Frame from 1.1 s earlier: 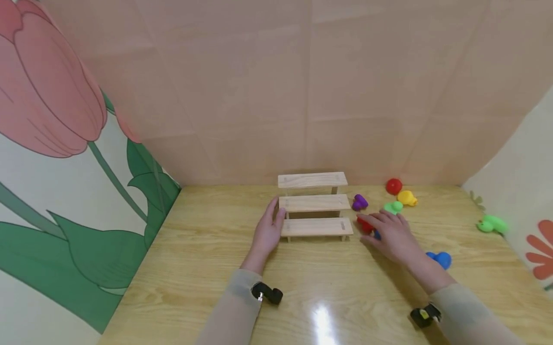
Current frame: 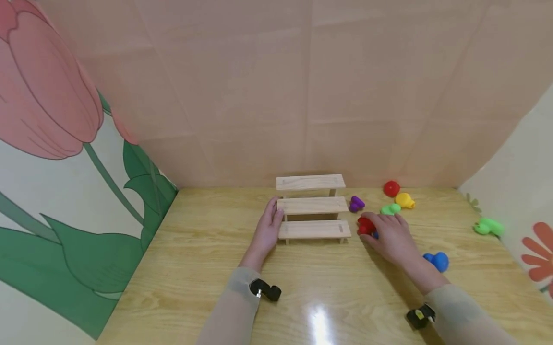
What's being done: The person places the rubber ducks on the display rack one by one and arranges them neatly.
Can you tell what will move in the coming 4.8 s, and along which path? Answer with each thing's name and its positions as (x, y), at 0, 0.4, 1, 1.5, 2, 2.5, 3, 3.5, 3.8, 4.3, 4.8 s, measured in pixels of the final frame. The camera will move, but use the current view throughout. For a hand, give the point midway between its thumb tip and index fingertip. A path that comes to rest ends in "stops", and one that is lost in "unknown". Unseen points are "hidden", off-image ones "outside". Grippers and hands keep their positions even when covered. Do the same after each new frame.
wooden three-tier display rack: (312, 206) (306, 209) (301, 210) stops
red rubber duck: (365, 226) (360, 225) (357, 229) (356, 230) (356, 230) (356, 229) (346, 210) (328, 197) (317, 192) (301, 186) (287, 185)
left hand: (290, 202) (285, 205) (280, 207) stops
right hand: (372, 226) (367, 225) (369, 230) (366, 229) (366, 230) (364, 228) (354, 212) (335, 201) (325, 196) (308, 188) (292, 185)

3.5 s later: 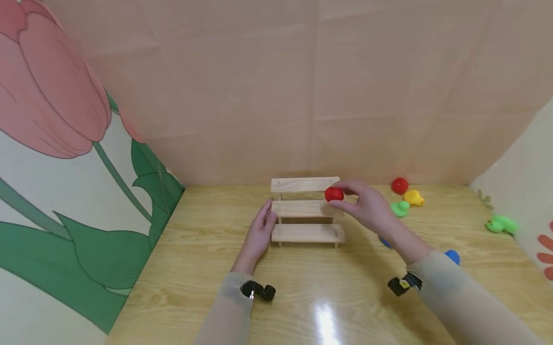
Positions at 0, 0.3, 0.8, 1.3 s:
red rubber duck: (334, 195) (323, 190) (307, 184) (293, 183)
right hand: (342, 199) (332, 193) (314, 186) (298, 183)

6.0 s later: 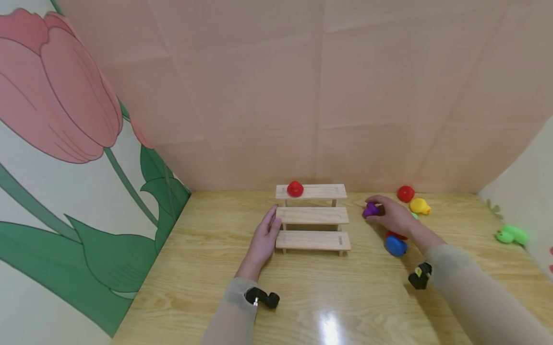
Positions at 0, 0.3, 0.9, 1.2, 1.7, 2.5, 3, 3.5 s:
purple rubber duck: (371, 210) (370, 210) (367, 199) (364, 195) (350, 190) (324, 189) (318, 189) (317, 189)
right hand: (377, 210) (377, 209) (372, 199) (369, 196) (356, 191) (330, 188) (325, 189) (324, 188)

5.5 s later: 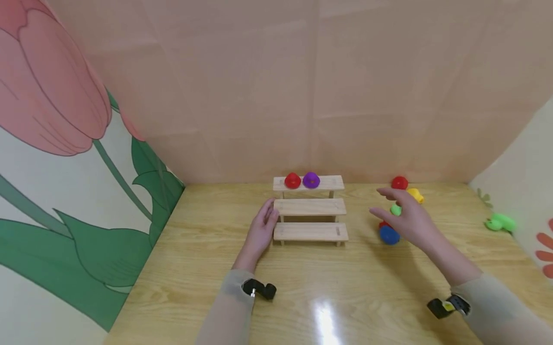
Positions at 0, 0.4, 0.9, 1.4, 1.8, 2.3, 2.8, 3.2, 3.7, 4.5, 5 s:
blue rubber duck: (448, 254) (448, 254) (448, 254) (448, 254) (448, 254) (448, 256) (436, 239) (406, 219) (378, 203) (347, 182) (336, 180)
right hand: (385, 200) (407, 214) (430, 234) (440, 247) (444, 253) (448, 254) (438, 237) (411, 218) (386, 203) (356, 184) (345, 181)

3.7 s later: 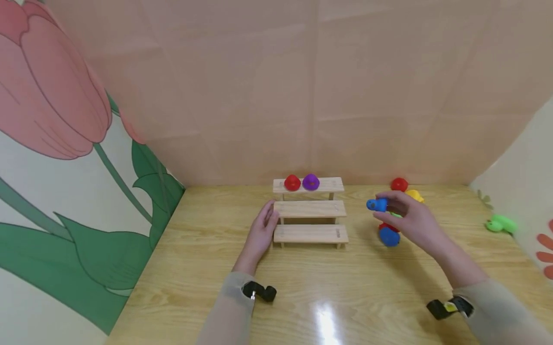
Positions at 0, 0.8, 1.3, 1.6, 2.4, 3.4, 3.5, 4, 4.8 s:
blue rubber duck: (378, 205) (347, 183) (336, 182) (333, 182) (329, 182) stops
right hand: (386, 205) (356, 186) (345, 183) (342, 182) (339, 187) (345, 187) (349, 188) (383, 198) (404, 228)

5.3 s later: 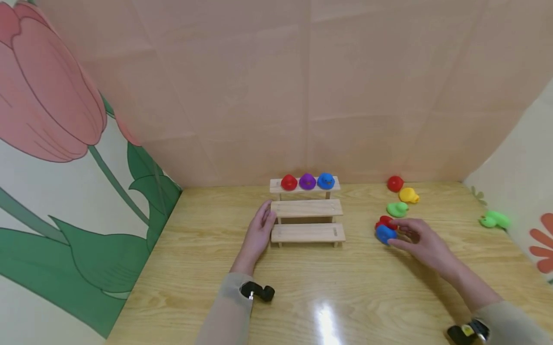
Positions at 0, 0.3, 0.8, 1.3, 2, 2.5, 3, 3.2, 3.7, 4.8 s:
blue rubber duck: (385, 235) (386, 235) (388, 237) (397, 240) (399, 244) (389, 251) (384, 249) (383, 249) (368, 229) (313, 210)
right hand: (400, 233) (398, 237) (399, 239) (407, 240) (401, 245) (397, 249) (394, 250) (393, 249) (379, 232) (321, 211)

